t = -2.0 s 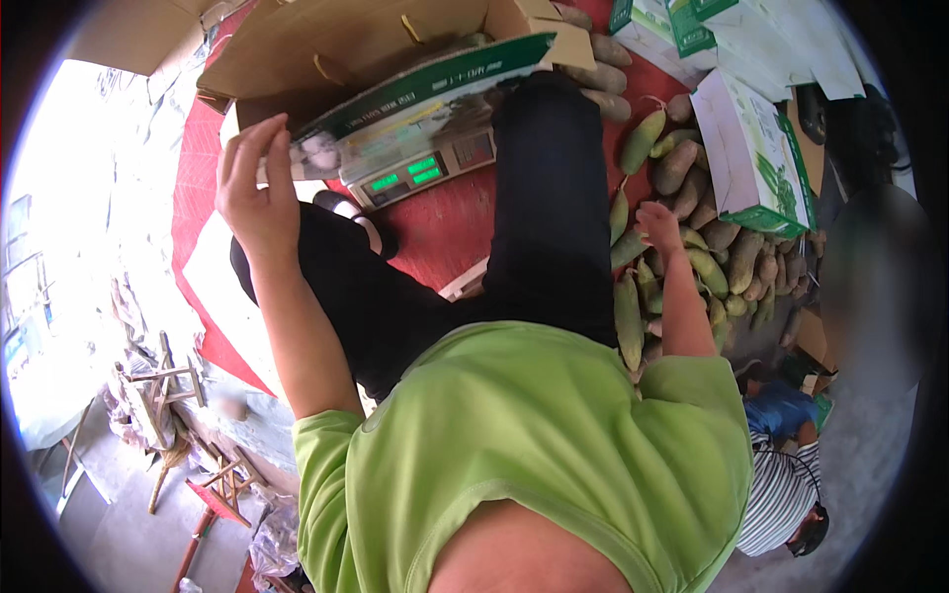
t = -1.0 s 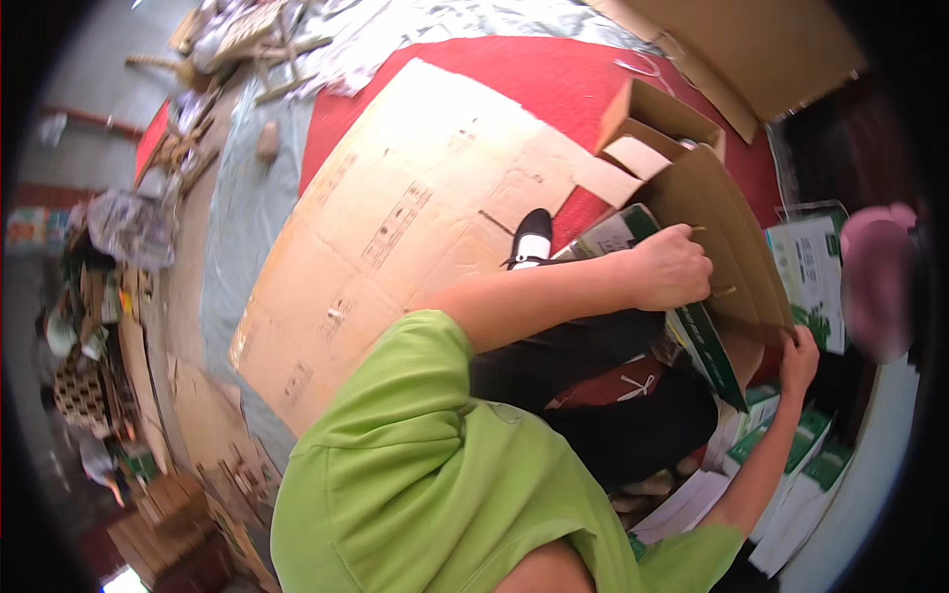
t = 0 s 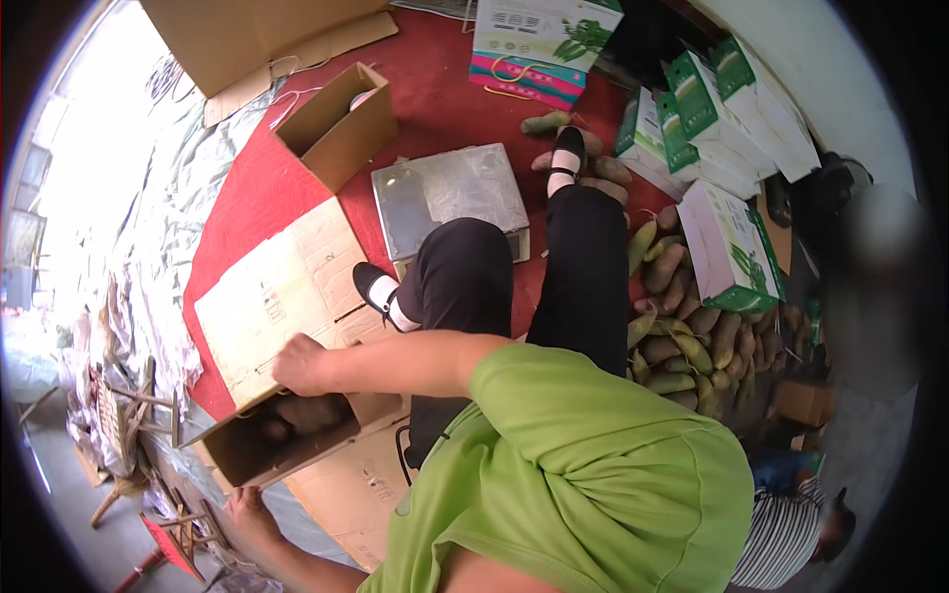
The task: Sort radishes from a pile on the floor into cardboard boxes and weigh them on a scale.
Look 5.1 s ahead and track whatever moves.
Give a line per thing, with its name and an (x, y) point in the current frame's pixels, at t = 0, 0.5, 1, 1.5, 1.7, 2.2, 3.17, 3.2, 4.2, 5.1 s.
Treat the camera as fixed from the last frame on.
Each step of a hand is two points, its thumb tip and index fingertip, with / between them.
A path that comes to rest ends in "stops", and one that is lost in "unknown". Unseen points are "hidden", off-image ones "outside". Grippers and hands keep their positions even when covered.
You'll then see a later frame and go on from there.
green and white cardboard gift box: (730, 245) (730, 245) (751, 258) (750, 270) (752, 275) (748, 279) (730, 256) (731, 256) (752, 289) (684, 103)
left hand: (257, 492)/(254, 489) (240, 471)/(237, 461) (282, 342)/(281, 330) (417, 221)/(411, 205) (446, 188)/(439, 178) (583, 188)/(574, 180) (373, 264)/(382, 252) (375, 266)/(384, 254) (417, 259)/(426, 246) (414, 176)/(388, 115)
right hand: (296, 376)/(296, 371) (343, 208)/(344, 205) (740, 260)/(748, 267) (699, 268)/(720, 288) (709, 281)/(717, 287) (739, 291)/(741, 308) (752, 305)/(743, 313) (753, 305)/(743, 314) (739, 344)/(755, 347) (705, 176)/(714, 162)

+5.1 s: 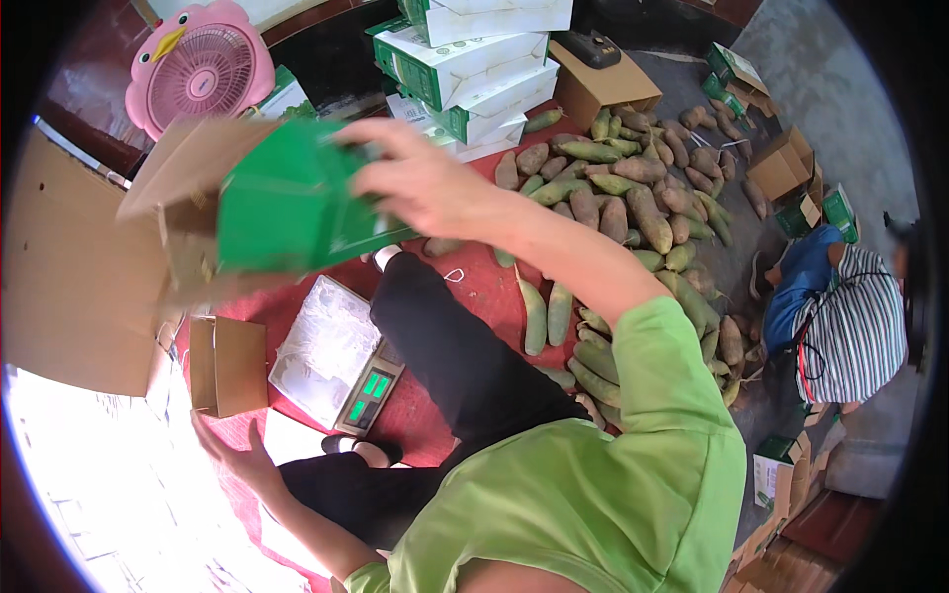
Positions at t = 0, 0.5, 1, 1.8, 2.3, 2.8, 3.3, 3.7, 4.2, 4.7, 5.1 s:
green and white cardboard gift box: (274, 208) (273, 335) (274, 351) (277, 338) (286, 336) (279, 345) (278, 348) (276, 356) (269, 346) (274, 344) (283, 343)
green radish: (559, 313) (559, 313) (559, 313) (559, 313) (562, 309) (556, 295) (454, 209) (222, 332) hidden hidden hidden
left hand: (248, 417)/(196, 410) (256, 444)/(250, 429) (291, 410)/(290, 391) (281, 420)/(278, 397) (280, 422)/(276, 400) (280, 429)/(277, 399) (287, 423)/(284, 397) (285, 422)/(285, 400) (284, 424)/(285, 404) (281, 422)/(279, 401) (279, 427)/(276, 403)
right hand: (384, 203)/(361, 196) (320, 276)/(295, 278) (339, 267)/(322, 254) (533, 344)/(532, 339) (555, 309)/(575, 297) (550, 315)/(572, 299) (462, 239)/(463, 192) (264, 342)/(225, 315) (296, 350)/(280, 345) (504, 277)/(501, 268) (596, 280)/(590, 263)

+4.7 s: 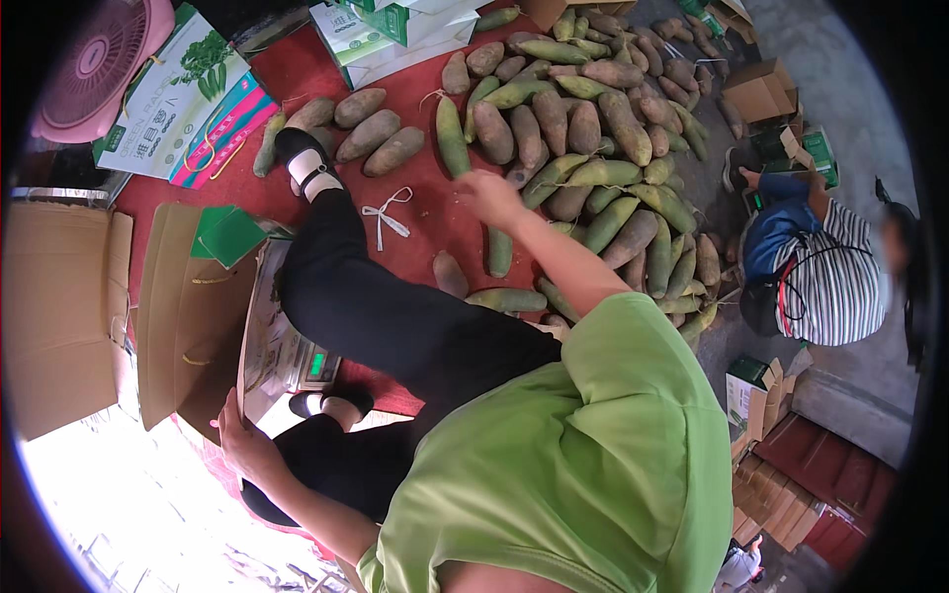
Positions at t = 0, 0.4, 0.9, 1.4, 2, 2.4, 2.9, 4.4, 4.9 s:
plump green radish: (605, 173) (605, 173) (619, 178) (581, 156) (161, 284) (219, 353) hidden hidden hidden
long-tailed green radish: (498, 249) (498, 249) (498, 249) (498, 249) (498, 249) (498, 249) (498, 249) (460, 186) (168, 195)
right hand: (468, 195)/(465, 185) (572, 194)/(565, 175) (574, 188)/(575, 183) (604, 127)/(596, 136) (195, 146)/(199, 185) (183, 319)/(189, 320) (482, 164)/(482, 165) (484, 216)/(492, 182) (229, 218)/(208, 144)

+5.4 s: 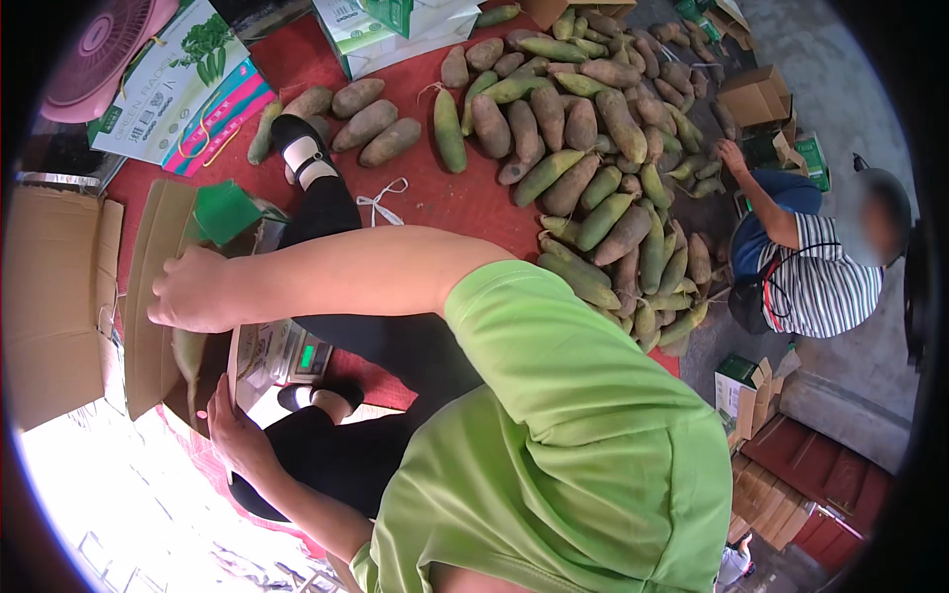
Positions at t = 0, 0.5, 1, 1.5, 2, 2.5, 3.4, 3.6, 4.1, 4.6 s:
green and white cardboard gift box: (193, 311) (204, 302) (198, 310) (199, 311) (198, 319) (195, 340) (201, 301) stops
green radish: (572, 258) (570, 265) (567, 271) (572, 267) (418, 164) (109, 407) hidden hidden hidden hidden
long pale green radish: (498, 293) (498, 293) (498, 293) (498, 293) (498, 293) (498, 293) (498, 293) (498, 293) (472, 294) (485, 276)
right hand: (187, 316)/(166, 310) (435, 188)/(431, 174) (547, 272)/(549, 253) (556, 278)/(558, 255) (455, 190)/(444, 139) (155, 369)/(117, 361) (502, 228)/(505, 224) (505, 277)/(507, 263) (486, 311)/(473, 288) (497, 289)/(493, 262)

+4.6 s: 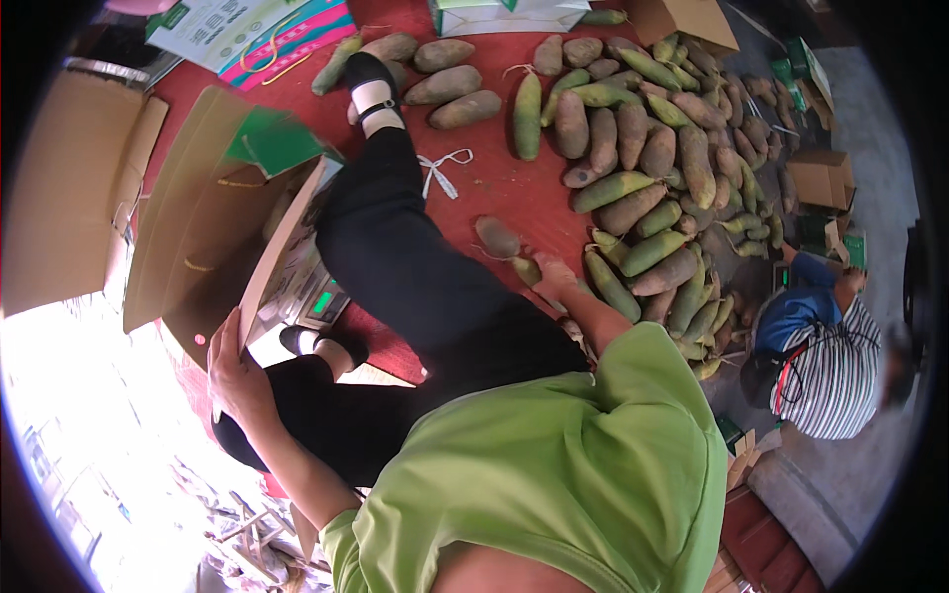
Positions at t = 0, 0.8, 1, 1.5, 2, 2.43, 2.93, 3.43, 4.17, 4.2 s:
green and white cardboard gift box: (230, 230) (225, 251) (224, 238) (232, 225) stops
long pale green radish: (526, 271) (302, 104) (233, 244) hidden hidden hidden hidden hidden hidden hidden
left hand: (235, 343)/(233, 308) (252, 337)/(249, 302) (242, 343)/(240, 307) (233, 330)/(230, 302) (226, 331)/(221, 305) stops
right hand: (532, 287)/(536, 259) (285, 166)/(288, 72) (281, 181)/(272, 130) (537, 253)/(540, 246) (625, 256)/(630, 251) (646, 270)/(654, 259) (673, 261)/(688, 249) (644, 232)/(653, 213) (662, 188)/(676, 175) (667, 215)/(681, 209)

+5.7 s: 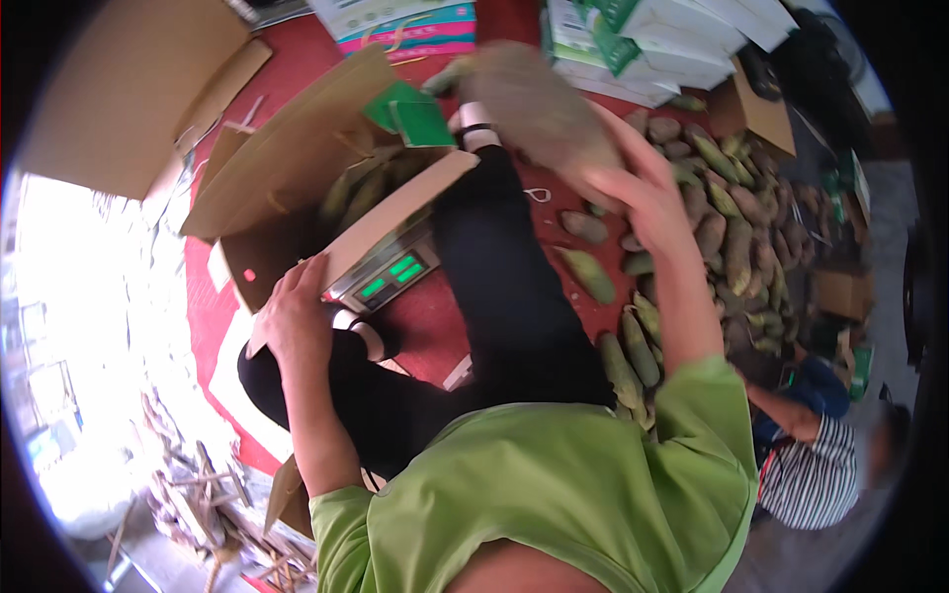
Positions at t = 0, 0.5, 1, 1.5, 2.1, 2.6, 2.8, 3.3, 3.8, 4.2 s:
green and white cardboard gift box: (326, 193) (332, 187) (335, 172) (333, 173) (329, 193) (329, 221) (322, 219) (318, 214) (336, 201) (337, 188)
large brown radish: (541, 116) (324, 204) stops
tapered green radish: (587, 274) (587, 274) (587, 274) (575, 292) (540, 278) (585, 271) (594, 251) (390, 107) (358, 173) (358, 173)
left hand: (310, 291)/(321, 255) (303, 283)/(312, 254) (302, 278)/(303, 254) (295, 285)/(302, 257) (302, 288)/(298, 261) (306, 286)/(292, 257) (312, 285)/(301, 259) (312, 292)/(315, 272) (299, 287)/(299, 265) (295, 280)/(290, 255)
right hand: (596, 176)/(580, 114) (457, 120)/(450, 95) (575, 321)/(582, 316) (520, 307)/(533, 277) (545, 314)/(555, 286) (574, 292)/(590, 268) (587, 271)/(601, 241) (409, 84)/outside (464, 127)/(461, 79) (617, 248)/(622, 232)

